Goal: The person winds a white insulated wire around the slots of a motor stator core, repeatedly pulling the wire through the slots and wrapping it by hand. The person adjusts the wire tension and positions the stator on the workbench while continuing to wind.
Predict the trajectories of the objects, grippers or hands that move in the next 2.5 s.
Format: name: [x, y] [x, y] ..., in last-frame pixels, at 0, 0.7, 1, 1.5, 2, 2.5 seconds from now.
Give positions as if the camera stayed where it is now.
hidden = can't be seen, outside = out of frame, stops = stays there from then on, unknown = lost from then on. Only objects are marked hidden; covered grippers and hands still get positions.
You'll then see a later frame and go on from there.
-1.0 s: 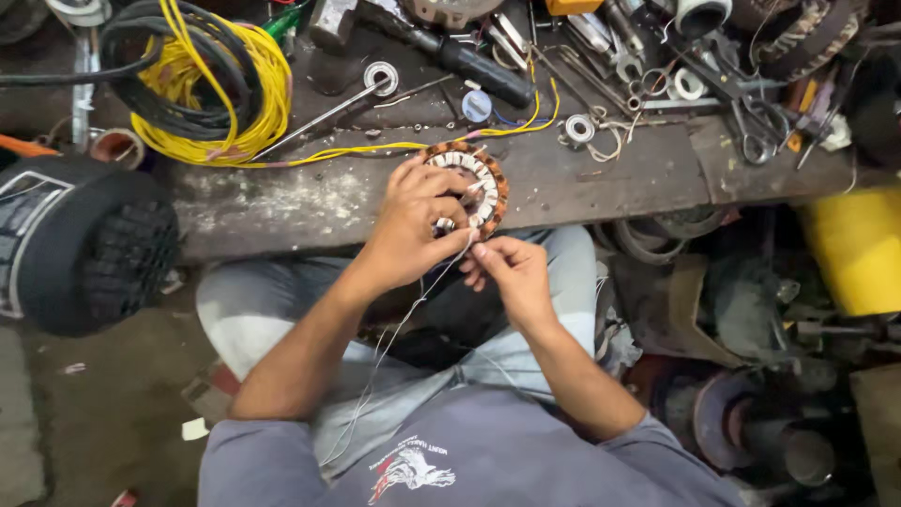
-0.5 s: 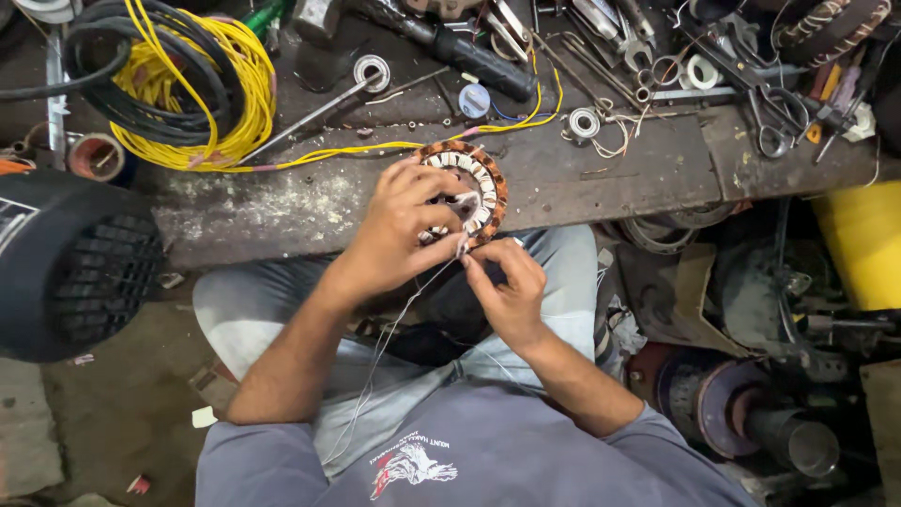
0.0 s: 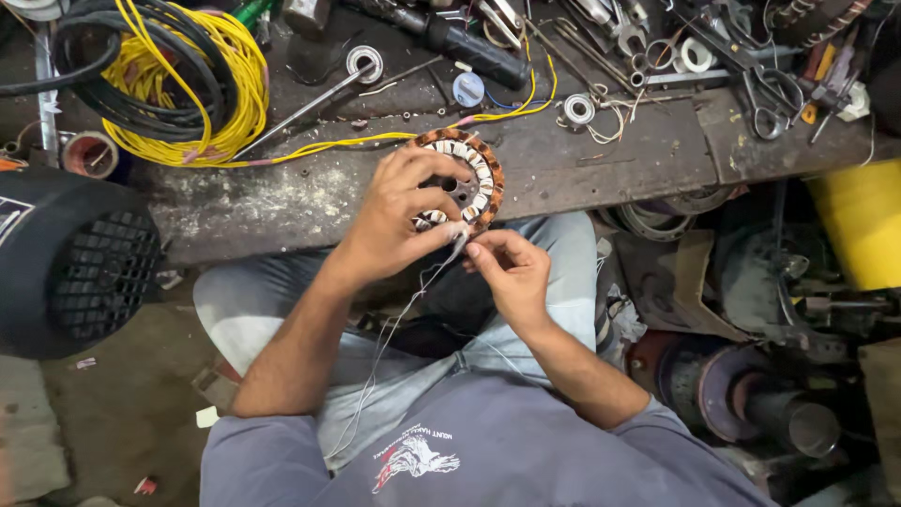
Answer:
white insulated wire: [425, 284] [423, 287] [427, 289] [438, 270] [425, 287] [423, 282]

